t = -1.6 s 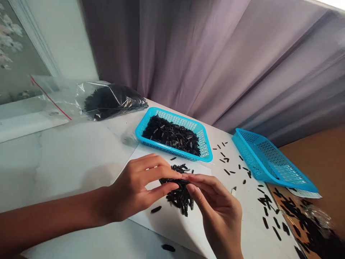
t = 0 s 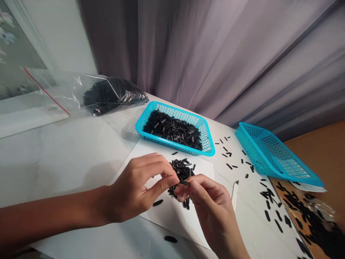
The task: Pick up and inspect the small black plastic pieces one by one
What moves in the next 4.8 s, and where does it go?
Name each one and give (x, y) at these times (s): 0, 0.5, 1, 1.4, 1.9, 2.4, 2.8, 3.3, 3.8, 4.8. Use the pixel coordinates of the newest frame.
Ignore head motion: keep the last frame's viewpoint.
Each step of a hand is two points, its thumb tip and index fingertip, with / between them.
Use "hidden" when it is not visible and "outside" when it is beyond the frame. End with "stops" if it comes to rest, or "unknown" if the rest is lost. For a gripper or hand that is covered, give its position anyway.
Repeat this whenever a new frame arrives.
small black plastic piece: (184, 183) (256, 155) hidden hidden hidden hidden hidden hidden hidden hidden
handful of black plastic pieces: hidden hidden (186, 174) (188, 178) (184, 183) (184, 183) (183, 183) (183, 185) stops
left hand: (175, 178)/(175, 186) (174, 178)/(177, 177) (174, 175)/(175, 179) (175, 179)/(180, 170) (174, 172)/(177, 174) (173, 172)/(174, 175) (173, 170)/(172, 178) (175, 169)/(175, 177) (174, 171)/(176, 178) (179, 180)/(182, 176)
right hand: (193, 180)/(185, 189) (234, 160)/(229, 159) (183, 170)/(179, 168) (191, 168)/(186, 167) (183, 169)/(177, 170) (185, 168)/(177, 168) (183, 172)/(180, 170) (183, 172)/(177, 171) (184, 173)/(179, 173) (183, 172)/(180, 170)

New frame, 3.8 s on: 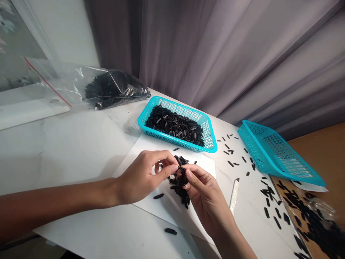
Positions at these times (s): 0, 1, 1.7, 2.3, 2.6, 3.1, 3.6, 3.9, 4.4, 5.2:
left hand: (176, 166)/(178, 173) (180, 175)/(184, 171) (176, 167)/(178, 169) (179, 172)/(180, 168) (179, 171)/(179, 171) (155, 122)/(152, 126) (172, 165)/(176, 156) (175, 169)/(176, 170) (174, 169)/(177, 173) (176, 170)/(177, 169)
right hand: (186, 168)/(181, 168) (185, 167)/(182, 165) (184, 168)/(183, 164) (184, 170)/(184, 165) (183, 170)/(183, 165) (187, 166)/(183, 164) (189, 166)/(184, 160) (181, 172)/(181, 165) (180, 172)/(178, 169) (182, 171)/(182, 167)

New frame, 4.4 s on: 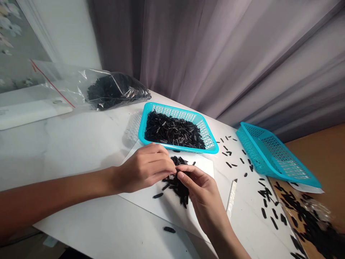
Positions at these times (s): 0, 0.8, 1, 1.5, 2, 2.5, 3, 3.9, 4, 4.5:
left hand: (173, 169)/(176, 172) (175, 169)/(176, 168) (170, 153)/(170, 153) (177, 175)/(175, 173) (173, 170)/(175, 167) (174, 168)/(177, 163) (174, 168)/(177, 168) (166, 138)/(166, 131) (176, 166)/(177, 157) (175, 177)/(172, 177)
right hand: (179, 172)/(177, 169) (181, 171)/(181, 167) (183, 170)/(181, 166) (186, 170)/(188, 165) (179, 171)/(176, 169) (182, 169)/(178, 172) (183, 169)/(180, 178) (188, 172)/(183, 159) (186, 172)/(183, 158) (178, 175)/(175, 160)

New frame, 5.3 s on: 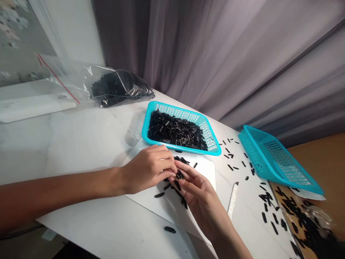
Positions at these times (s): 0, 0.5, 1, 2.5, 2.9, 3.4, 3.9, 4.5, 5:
handful of black plastic pieces: (180, 176) (191, 189) (195, 192) (192, 182) (188, 180) (180, 189) (187, 189) (191, 190) (192, 190)
left hand: (175, 173)/(174, 174) (176, 171)/(177, 172) (177, 172)/(179, 169) (167, 136)/(164, 136) (173, 150)/(165, 144) (178, 175)/(181, 176) (179, 172)/(180, 173) (181, 172)/(179, 171) (179, 171)/(178, 169)
right hand: (179, 176)/(174, 161) (184, 169)/(183, 175) (185, 169)/(183, 175) (195, 167)/(188, 166) (201, 164)/(188, 157) (191, 168)/(177, 158) (183, 172)/(186, 171) (187, 170)/(190, 171) (187, 171)/(186, 164)

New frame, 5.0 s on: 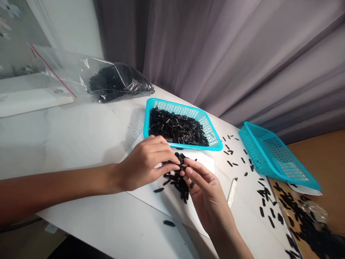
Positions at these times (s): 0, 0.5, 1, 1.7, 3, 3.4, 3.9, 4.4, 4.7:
small black plastic piece: (183, 167) (183, 168) (183, 168) (168, 137) hidden hidden hidden hidden hidden
left hand: (178, 166)/(177, 164) (180, 166)/(176, 170) (181, 169)/(178, 170) (165, 134)/(162, 137) (180, 165)/(181, 165) (181, 169)/(181, 166) stops
right hand: (187, 166)/(186, 159) (188, 165)/(185, 164) (190, 168)/(187, 165) (193, 161)/(189, 159) (189, 165)/(188, 169) (191, 165)/(190, 170) (191, 164)/(191, 177) stops

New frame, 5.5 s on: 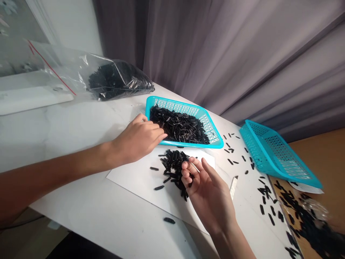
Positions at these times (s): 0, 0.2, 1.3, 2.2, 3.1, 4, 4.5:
small black plastic piece: hidden hidden hidden hidden (183, 172) (181, 165) (182, 165)
left hand: (167, 135)/(160, 138) (182, 165)/(180, 152) (179, 163)/(181, 162) (181, 163)/(180, 163) (181, 177)/(183, 171) (180, 167)/(178, 165) (179, 165)/(179, 163)
right hand: (200, 158)/(194, 160) (208, 155)/(190, 152) (185, 166)/(184, 163) (190, 164)/(184, 171) (208, 158)/(184, 149) (185, 167)/(186, 164) (187, 168)/(189, 163)

